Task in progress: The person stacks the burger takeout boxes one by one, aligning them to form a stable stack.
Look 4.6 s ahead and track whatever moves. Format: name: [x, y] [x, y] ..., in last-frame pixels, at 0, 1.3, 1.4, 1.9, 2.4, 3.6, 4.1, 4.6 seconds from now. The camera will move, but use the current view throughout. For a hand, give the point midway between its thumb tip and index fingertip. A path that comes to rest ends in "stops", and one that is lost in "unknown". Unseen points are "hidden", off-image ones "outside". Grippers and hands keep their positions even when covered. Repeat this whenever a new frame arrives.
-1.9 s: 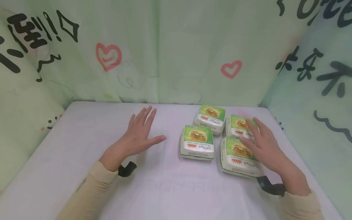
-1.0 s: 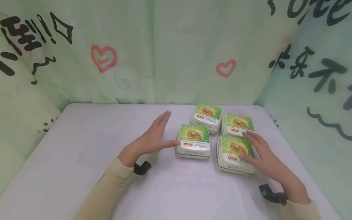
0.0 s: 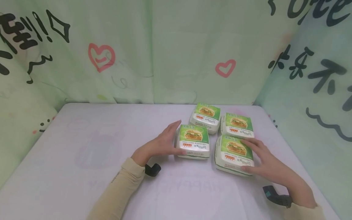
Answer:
green and white burger box: [193, 141] [181, 140] [180, 141] [174, 143] stops
green and white burger box: [234, 155] [232, 155] [232, 155] [232, 156] [231, 156] [212, 143] [202, 139] [195, 136]
left hand: [189, 135] [179, 135] [177, 135] [172, 138] stops
right hand: [243, 152] [241, 153] [241, 153] [241, 153] [240, 153] [224, 140] [212, 137] [206, 136]

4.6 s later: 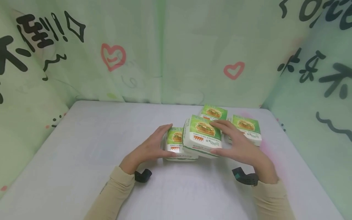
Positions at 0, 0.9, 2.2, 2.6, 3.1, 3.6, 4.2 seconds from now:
green and white burger box: [202, 136] [199, 135] [200, 136] [200, 136] [195, 136] stops
right hand: [214, 136] [210, 134] [212, 136] [212, 136] [205, 137] [207, 136] [224, 127]

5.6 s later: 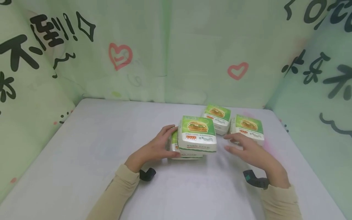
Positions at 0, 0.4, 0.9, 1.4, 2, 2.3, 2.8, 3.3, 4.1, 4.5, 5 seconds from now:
green and white burger box: [197, 134] [197, 134] [197, 134] [197, 134] [191, 136] [192, 137] [193, 135] [192, 135] [189, 133] stops
right hand: [228, 142] [228, 143] [231, 144] [227, 136] [216, 139] [235, 131] [260, 123] [265, 125] [256, 128] [254, 129] [254, 131]

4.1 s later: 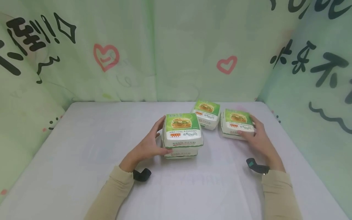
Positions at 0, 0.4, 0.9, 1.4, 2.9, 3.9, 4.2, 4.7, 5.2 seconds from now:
green and white burger box: [183, 131] [182, 130] [182, 131] [182, 130] [183, 131] [187, 131] [196, 125] [208, 121] [208, 122]
left hand: [175, 132] [175, 132] [175, 132] [175, 132] [175, 133] [177, 136] [177, 137] [178, 139] [179, 139]
right hand: [248, 122] [247, 123] [247, 124] [247, 123] [202, 124] [198, 127] [207, 122] [219, 118] [219, 119]

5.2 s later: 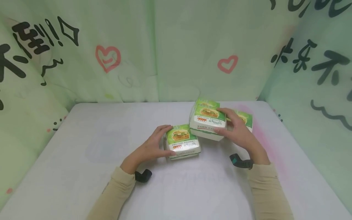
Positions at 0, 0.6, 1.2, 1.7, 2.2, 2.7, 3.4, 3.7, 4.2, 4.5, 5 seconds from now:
green and white burger box: [182, 142] [183, 143] [183, 142] [183, 143] [183, 143] [180, 147] [178, 148] [178, 144] [179, 147] stops
green and white burger box: [208, 122] [207, 122] [207, 122] [209, 121] [210, 120] [203, 116] [195, 117] [194, 117] [181, 131] stops
left hand: [179, 139] [180, 139] [180, 140] [181, 140] [180, 140] [177, 142] [175, 143] [174, 138] [173, 135] stops
right hand: [219, 118] [218, 120] [219, 120] [221, 119] [221, 117] [213, 115] [206, 116] [206, 116] [193, 129] [196, 128] [231, 116]

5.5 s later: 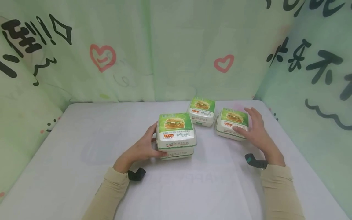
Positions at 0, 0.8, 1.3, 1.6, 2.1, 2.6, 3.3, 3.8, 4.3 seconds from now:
green and white burger box: [176, 131] [176, 131] [176, 131] [176, 131] [176, 131] [176, 131] [176, 131] [176, 131] [176, 139]
green and white burger box: [233, 124] [231, 124] [231, 124] [231, 120] [225, 106] [206, 108] [186, 115] [179, 118] [176, 119]
left hand: [170, 136] [170, 137] [170, 137] [170, 137] [170, 137] [170, 137] [171, 137] [167, 134] [167, 118]
right hand: [242, 117] [239, 122] [239, 120] [241, 116] [234, 106] [219, 106] [199, 112] [192, 115] [189, 116]

